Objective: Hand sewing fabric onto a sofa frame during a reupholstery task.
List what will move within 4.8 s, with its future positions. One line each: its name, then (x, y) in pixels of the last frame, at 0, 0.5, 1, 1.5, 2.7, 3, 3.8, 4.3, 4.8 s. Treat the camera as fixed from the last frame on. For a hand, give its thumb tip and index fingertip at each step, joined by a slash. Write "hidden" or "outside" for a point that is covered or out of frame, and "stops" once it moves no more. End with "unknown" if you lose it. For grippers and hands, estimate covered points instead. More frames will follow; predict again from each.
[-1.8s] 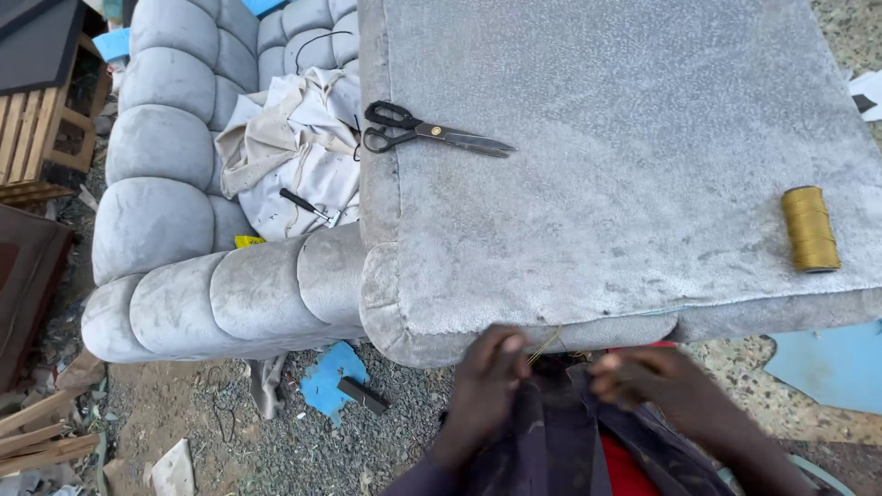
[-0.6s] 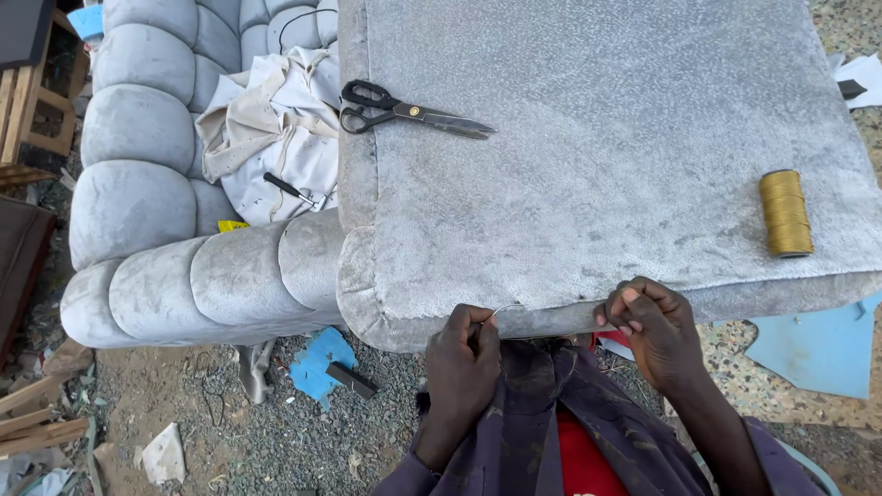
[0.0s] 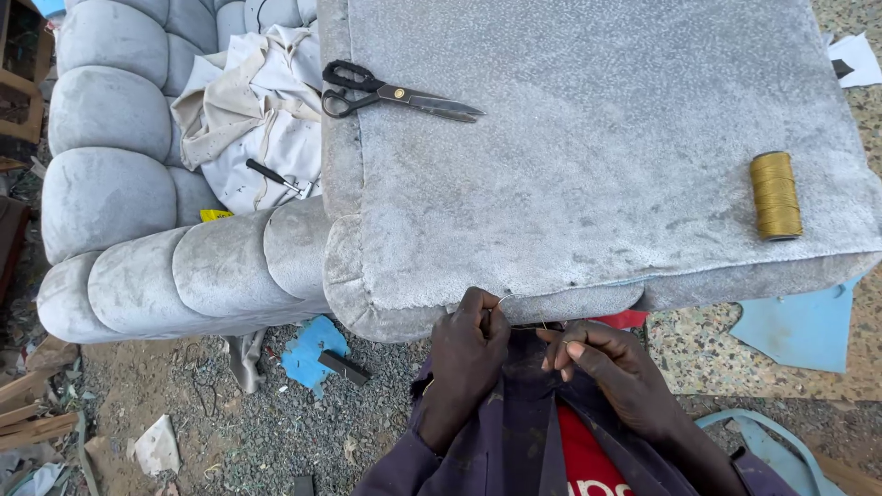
curved needle with gold thread: (502, 299) (505, 301) (514, 297) (513, 298) (515, 292) (516, 296) (525, 289) (517, 287) (532, 284)
left hand: (497, 313)/(494, 317) (499, 311)/(502, 317) (508, 304)/(513, 308) (510, 303)/(513, 305) (499, 304)/(499, 302) (503, 308)/(501, 313) (512, 295)/(514, 298) (498, 292)/(508, 290) (524, 280)/(522, 274)
right hand: (571, 340)/(558, 370) (560, 347)/(562, 380) (552, 351)/(556, 383) (553, 349)/(546, 382) (572, 290)/(561, 282) (565, 300)/(549, 288) (537, 255)/(545, 248) (533, 283)/(538, 253) (547, 274)/(549, 245)

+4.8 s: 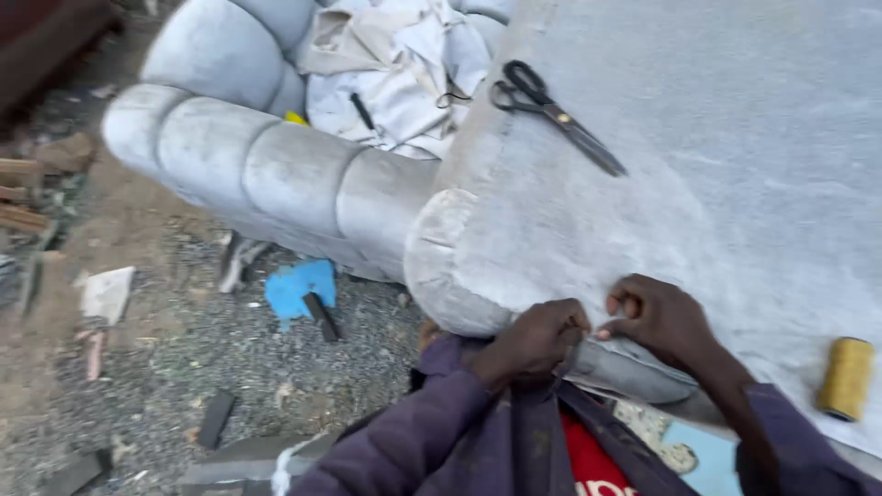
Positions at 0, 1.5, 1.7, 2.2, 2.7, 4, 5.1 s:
curved needle with gold thread: (590, 335) (581, 335) (584, 339) (583, 337) (588, 336) (578, 336) (563, 342)
left hand: (585, 328)/(584, 322) (560, 332)/(566, 337) (570, 335)/(569, 342) (571, 331)/(577, 326) (580, 333)/(592, 337) (568, 332)/(566, 342) (582, 276)/(564, 259)
right hand: (599, 334)/(614, 312) (597, 339)/(605, 319) (614, 320)/(610, 316) (614, 317)/(611, 314) (613, 317)/(604, 303) (595, 342)/(595, 330) (612, 316)/(609, 299)

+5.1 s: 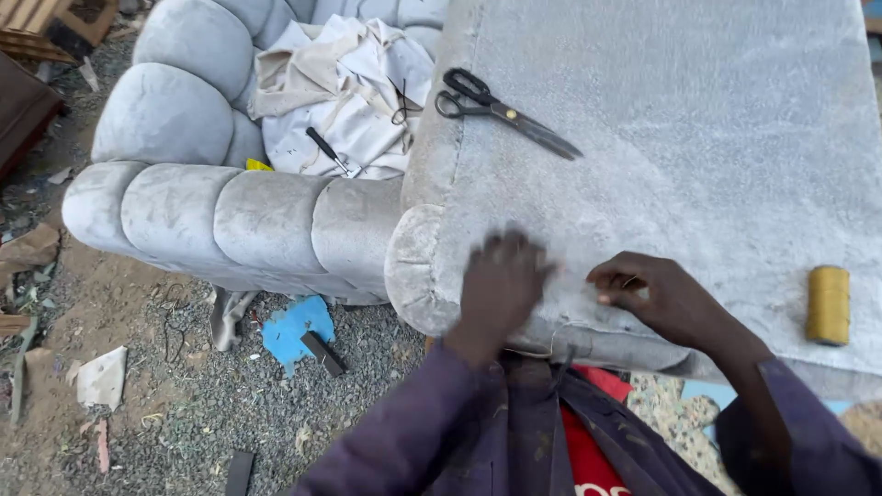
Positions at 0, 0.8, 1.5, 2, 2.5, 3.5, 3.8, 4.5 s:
black-handled scissors: (506, 113) (479, 273) (471, 357) (464, 361) (477, 241) (485, 241) stops
curved needle with gold thread: (558, 335) (558, 335) (558, 335) (558, 335) (558, 335) (568, 317) stops
left hand: (559, 265)/(539, 251) (511, 258)/(500, 244) (530, 340)/(507, 338) (521, 342)/(528, 354) (528, 215)/(507, 210) (556, 328)/(549, 331) (564, 328)/(559, 331) (558, 332)/(551, 332)
right hand: (597, 297)/(591, 281) (595, 360)/(586, 355) (628, 341)/(615, 335) (660, 338)/(638, 341) (612, 341)/(607, 335) (579, 309)/(588, 300) (582, 312)/(588, 302) (595, 295)/(586, 290)

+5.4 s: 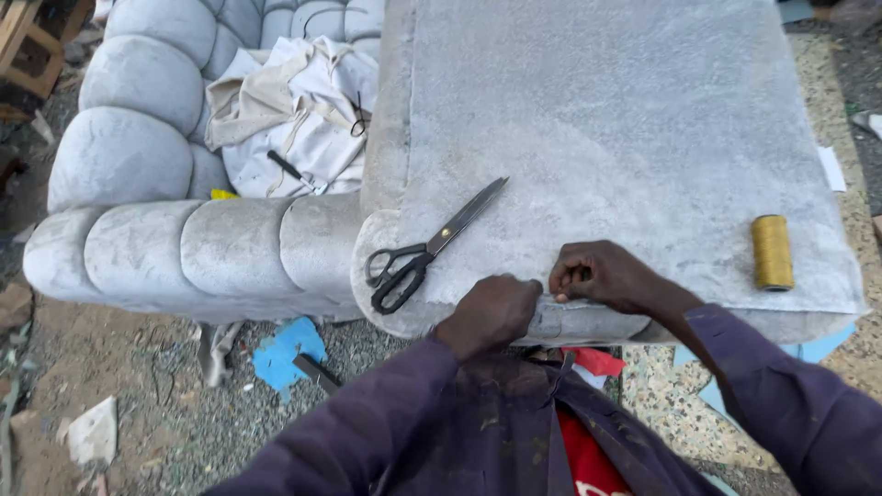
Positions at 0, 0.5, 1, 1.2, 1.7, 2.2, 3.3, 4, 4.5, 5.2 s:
curved needle with gold thread: (544, 293) (551, 311) (550, 309) (550, 310) (619, 355) (451, 389) (533, 312) (547, 316) (563, 311) (623, 339)
left hand: (530, 299)/(525, 302) (533, 315)/(526, 309) (526, 307)/(531, 305) (534, 301)/(527, 305) (616, 354)/(622, 345) (450, 369)/(457, 381) (528, 314)/(532, 310) (538, 312)/(546, 311) (560, 332)/(536, 311) (601, 340)/(630, 311)
right hand: (553, 303)/(556, 290) (582, 312)/(577, 321) (564, 317)/(571, 328) (566, 310)/(574, 329) (623, 371)/(646, 385) (542, 360)/(518, 337) (571, 374)/(553, 358) (539, 362)/(533, 366) (625, 300)/(620, 309) (640, 335)/(638, 374)

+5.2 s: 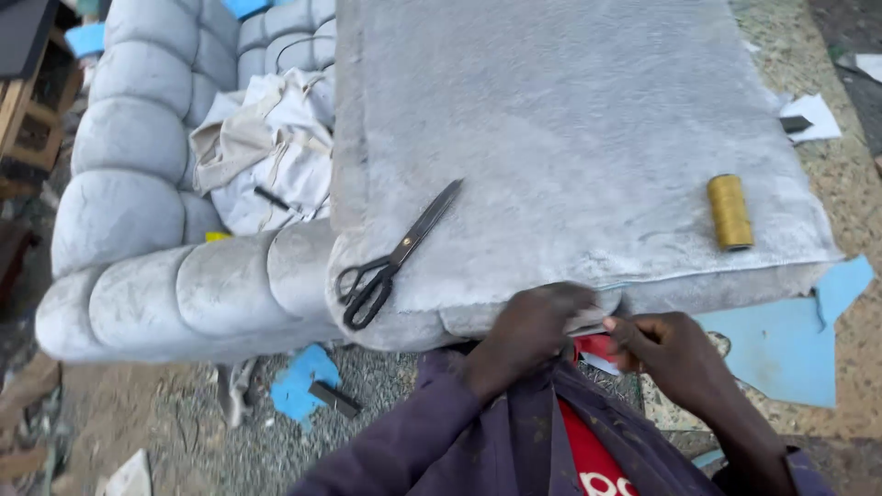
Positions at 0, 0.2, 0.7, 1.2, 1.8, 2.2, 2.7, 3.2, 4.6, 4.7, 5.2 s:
curved needle with gold thread: (590, 327) (444, 371) (398, 431) (346, 444) (352, 350) (492, 345) (512, 311) (511, 313) (490, 329) (493, 346) (528, 321)
left hand: (573, 331)/(597, 298) (449, 351)/(457, 358) (395, 419)/(410, 426) (340, 434)/(356, 442) (366, 360)/(381, 360) (484, 334)/(494, 335) (506, 320)/(503, 322) (509, 323)/(507, 319) (489, 333)/(495, 340) (485, 343)/(493, 347) (524, 324)/(517, 331)
right hand: (605, 321)/(610, 360) (531, 343)/(512, 342) (560, 343)/(552, 320) (539, 346)/(524, 360) (572, 289)/(547, 301) (649, 284)/(628, 304) (582, 357)/(558, 377) (564, 381)/(550, 405) (544, 378)/(531, 392) (552, 375)/(538, 385) (581, 370)/(576, 390)

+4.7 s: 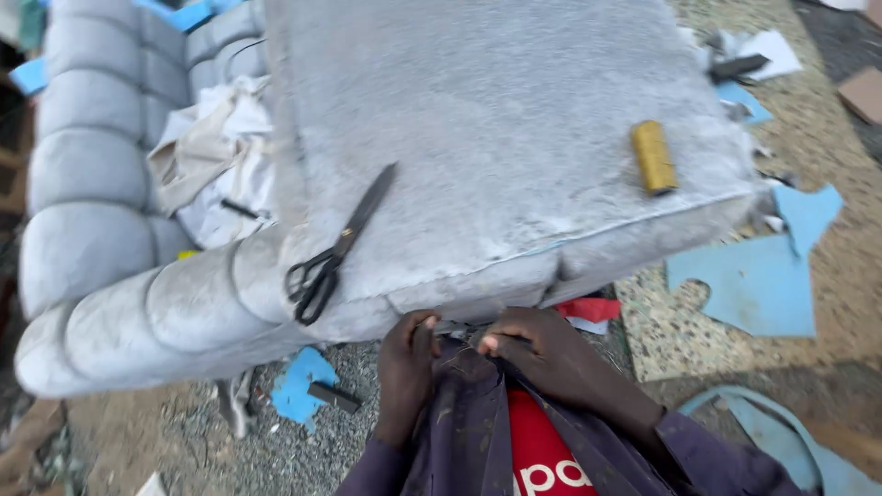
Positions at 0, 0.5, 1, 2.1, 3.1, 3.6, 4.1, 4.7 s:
curved needle with gold thread: (440, 321) (466, 291) (454, 279) (450, 290) (476, 269) (473, 271) (485, 268) (534, 306)
left hand: (431, 319)/(441, 322) (462, 295)/(457, 302) (449, 279)/(447, 285) (449, 297)/(449, 300) (469, 273)/(479, 273) (458, 281)/(457, 284) (479, 268)/(473, 261) (536, 330)/(533, 301)
right hand: (484, 338)/(480, 350) (513, 329)/(516, 349) (531, 281)/(527, 293) (508, 319)/(506, 346) (499, 349)/(505, 369) (537, 326)/(540, 352) (496, 272)/(511, 264) (542, 292)/(550, 310)

